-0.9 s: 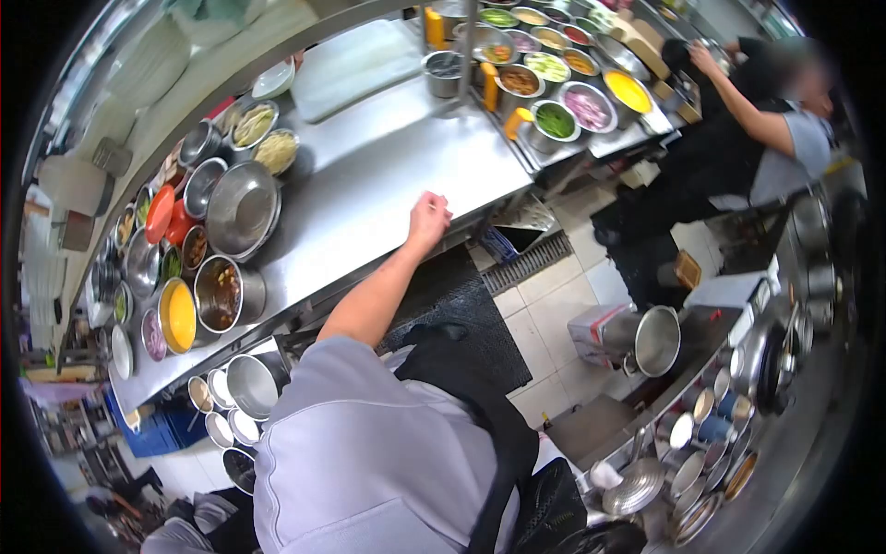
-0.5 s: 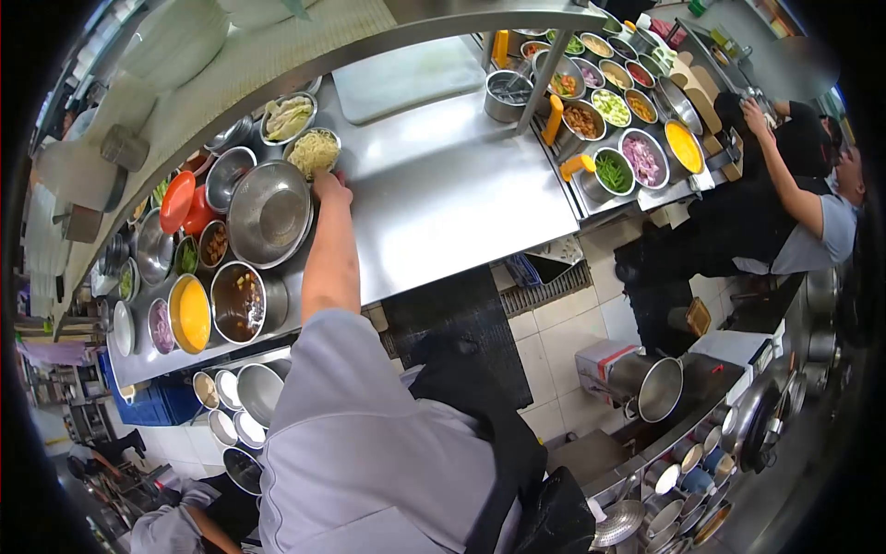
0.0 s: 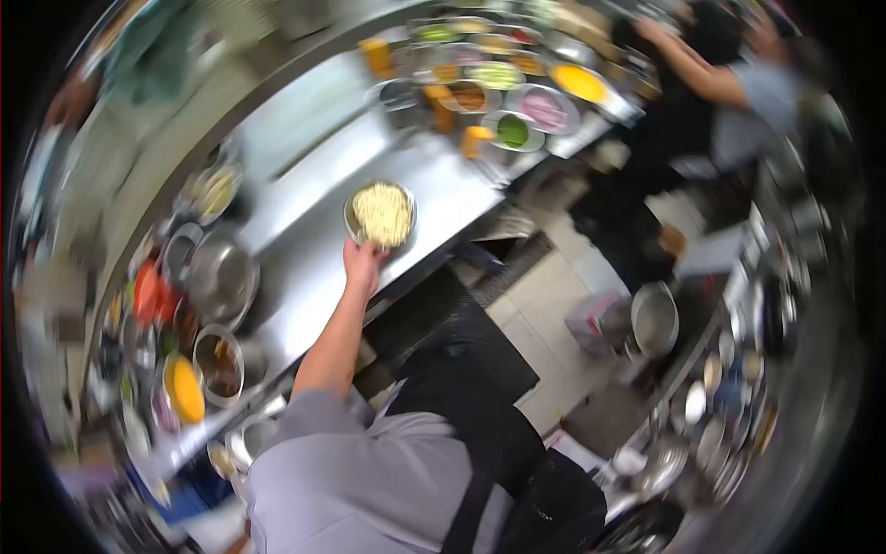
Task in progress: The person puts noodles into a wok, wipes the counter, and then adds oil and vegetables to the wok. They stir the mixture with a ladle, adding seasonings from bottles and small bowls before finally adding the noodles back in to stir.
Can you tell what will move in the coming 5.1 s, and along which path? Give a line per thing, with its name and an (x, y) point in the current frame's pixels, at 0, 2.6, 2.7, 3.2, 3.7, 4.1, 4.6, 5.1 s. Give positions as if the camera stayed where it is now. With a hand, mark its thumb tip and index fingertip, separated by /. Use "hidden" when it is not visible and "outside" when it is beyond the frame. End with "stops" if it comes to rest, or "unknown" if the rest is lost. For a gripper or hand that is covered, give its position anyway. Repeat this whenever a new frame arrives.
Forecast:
small steel bowl: (379, 219) hidden (284, 238) (273, 229) hidden hidden hidden hidden

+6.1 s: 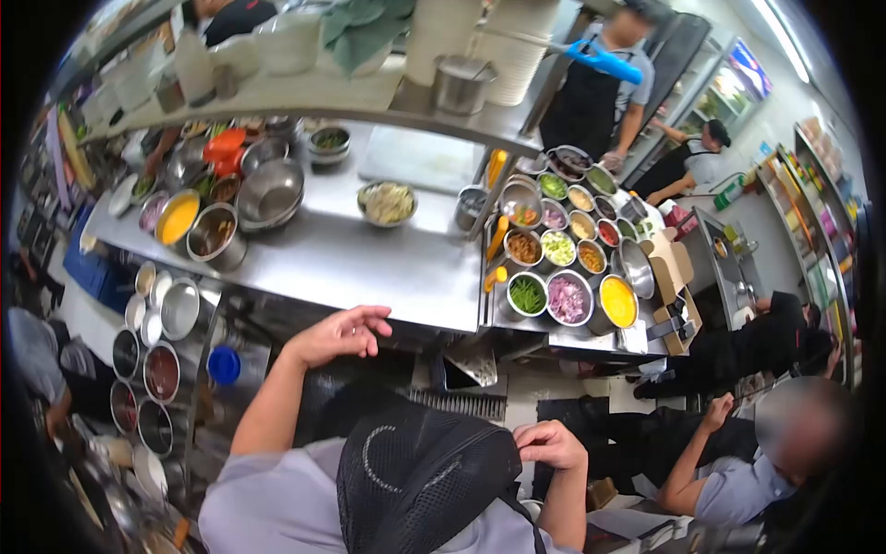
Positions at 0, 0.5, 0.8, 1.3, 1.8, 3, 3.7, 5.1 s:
steel bowl of chopped cabbage: (386, 204) (386, 204) (389, 204) (419, 251) stops
left hand: (369, 340)/(387, 308) (357, 208)/(349, 205) (373, 205)/(374, 198) (402, 248)/(407, 244) (395, 350)/(411, 345) (319, 552)/outside (436, 515)/(421, 506) outside
right hand: (521, 454)/(517, 450) (509, 453)/(506, 454) (424, 470)/(421, 474) (359, 494)/(358, 497) (322, 473)/(322, 471) (364, 545)/outside (444, 469)/(455, 472) (360, 528)/(367, 529)

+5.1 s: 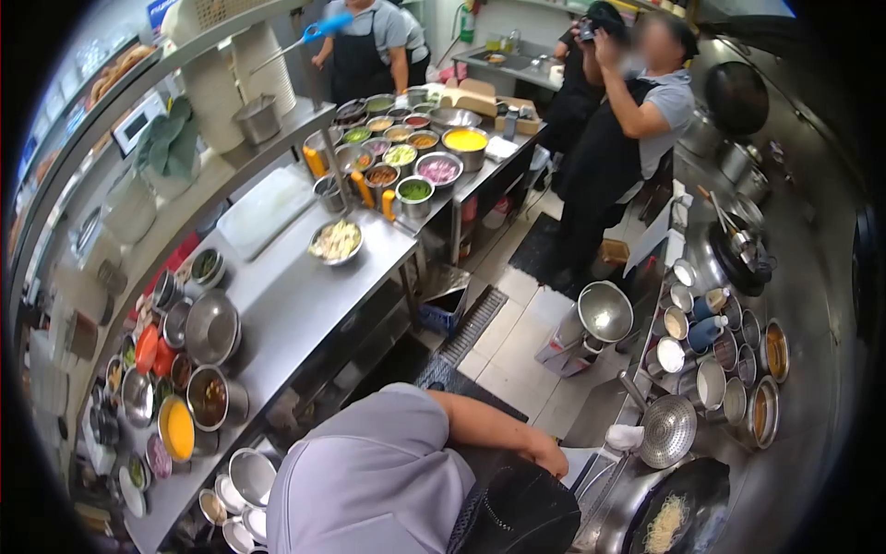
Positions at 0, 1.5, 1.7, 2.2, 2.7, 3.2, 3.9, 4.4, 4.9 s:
crumpled off-white rag: hidden hidden hidden hidden hidden (309, 396) (333, 367) (313, 371) (310, 385)
left hand: (546, 487)/(546, 477) (514, 380)/(515, 378) (512, 382)/(510, 380) (383, 387)/(377, 383) (302, 396)/(285, 400) (314, 396)/(303, 395) (341, 374)/(336, 368) (319, 370)/(311, 366) (317, 370)/(308, 372)
right hand: (532, 406)/(536, 402) (492, 367)/(495, 366) (478, 366)/(480, 365) (482, 425)/(485, 426) (478, 416)/(480, 417) (487, 440)/(490, 442) stops

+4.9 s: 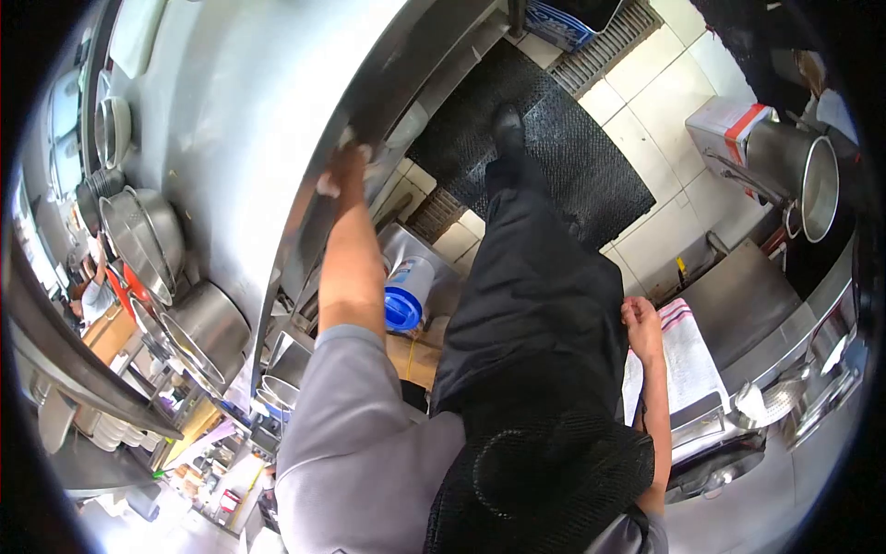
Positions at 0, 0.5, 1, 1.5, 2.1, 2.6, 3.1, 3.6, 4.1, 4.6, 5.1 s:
crumpled off-white rag: (341, 163) (432, 72) hidden hidden hidden hidden hidden hidden hidden hidden hidden
long steel ladle: hidden hidden hidden hidden (599, 524) (599, 524) (602, 496) (604, 506) (638, 540) (681, 523) (679, 518)
left hand: (346, 139)/(334, 140) (436, 84)/(420, 72) (338, 211)/(324, 209) (389, 211)/(389, 217) (535, 108)/(549, 105) (659, 125)/(666, 130) (645, 250)/(642, 245) (683, 263)/(682, 255) (735, 294)/(732, 290) (739, 295)/(738, 290) (755, 375)/(772, 370)
right hand: (627, 302)/(627, 301) (639, 298)/(638, 298) (638, 288)/(638, 290) (653, 299)/(654, 292) (656, 379)/(656, 372) (593, 498)/(594, 502) (578, 466)/(583, 476) (588, 486)/(582, 484) (581, 549)/(593, 552) (654, 514)/(651, 512) (638, 510)/(648, 509)

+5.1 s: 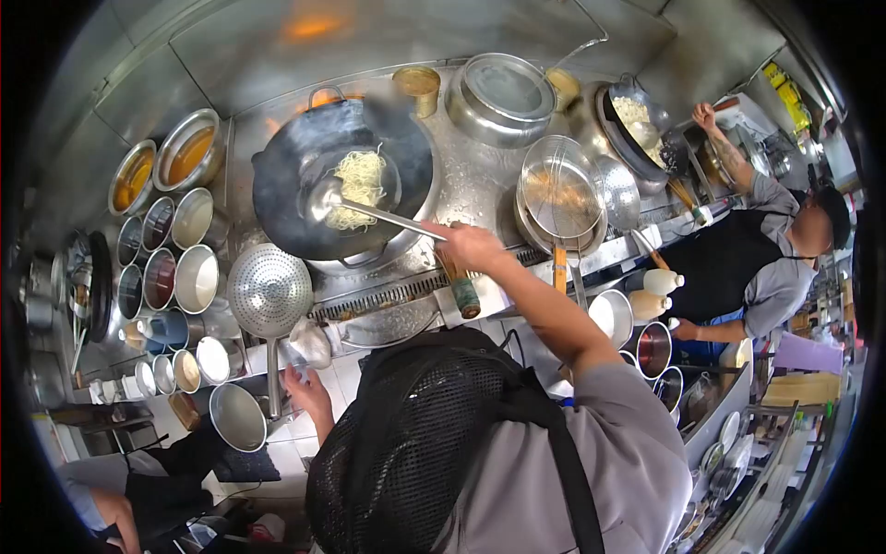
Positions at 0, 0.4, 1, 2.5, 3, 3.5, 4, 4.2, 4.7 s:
long steel ladle: (377, 215) (449, 194) (383, 174) (531, 109) (502, 76) (513, 78) (516, 87) (504, 58) (519, 100)
folded white cloth: (310, 343) (309, 340) (294, 350) (335, 340) (335, 330) (333, 335) stops
left hand: (309, 367)/(287, 362) (316, 343)/(302, 338) (291, 341)/(288, 325) (332, 331)/(324, 319) (334, 324)/(328, 314) (332, 328)/(325, 319) stops
right hand: (443, 242)/(427, 220) (543, 235)/(526, 208) (422, 219)/(424, 200) (524, 120)/(523, 125) (507, 83)/(511, 91) (512, 106)/(521, 100) (517, 79)/(523, 79) (508, 61)/(511, 65) (518, 118)/(526, 124)

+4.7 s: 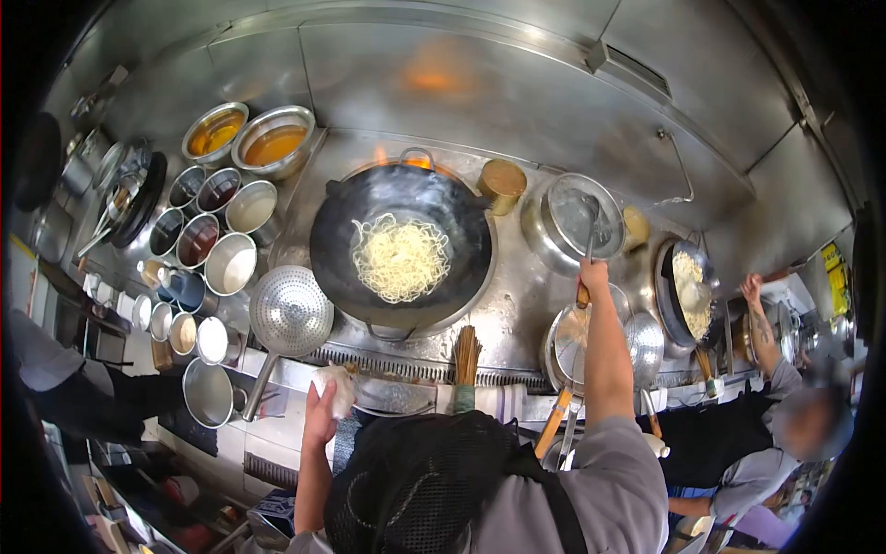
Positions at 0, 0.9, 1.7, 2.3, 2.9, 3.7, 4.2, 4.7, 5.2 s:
pale yellow noodles: (401, 258) (401, 258) (401, 258) (401, 258) (401, 258) (401, 258) (381, 245) (398, 274) (396, 266)
long steel ladle: (590, 238) (573, 248) (500, 373) (517, 366) (514, 442) (444, 367) (414, 261) (433, 306) (509, 327)
folded white cloth: (334, 389) (355, 380) (376, 393) (507, 467) (538, 477) (271, 393) (278, 382) (293, 392) (292, 398)
left hand: (331, 378)/(334, 368) (338, 364)/(355, 356) (363, 367)/(396, 375) (526, 472)/(532, 455) (554, 480)/(568, 460) (270, 382)/(273, 373) (282, 391)/(271, 376) (295, 402)/(285, 383) (299, 407)/(286, 388)
right hand: (582, 254)/(587, 262) (556, 292)/(573, 278) (469, 431)/(473, 436) (483, 489)/(502, 481) (463, 545)/(472, 541) (485, 453)/(488, 419) (425, 327)/(440, 305) (493, 364)/(484, 335) (586, 384)/(574, 354)

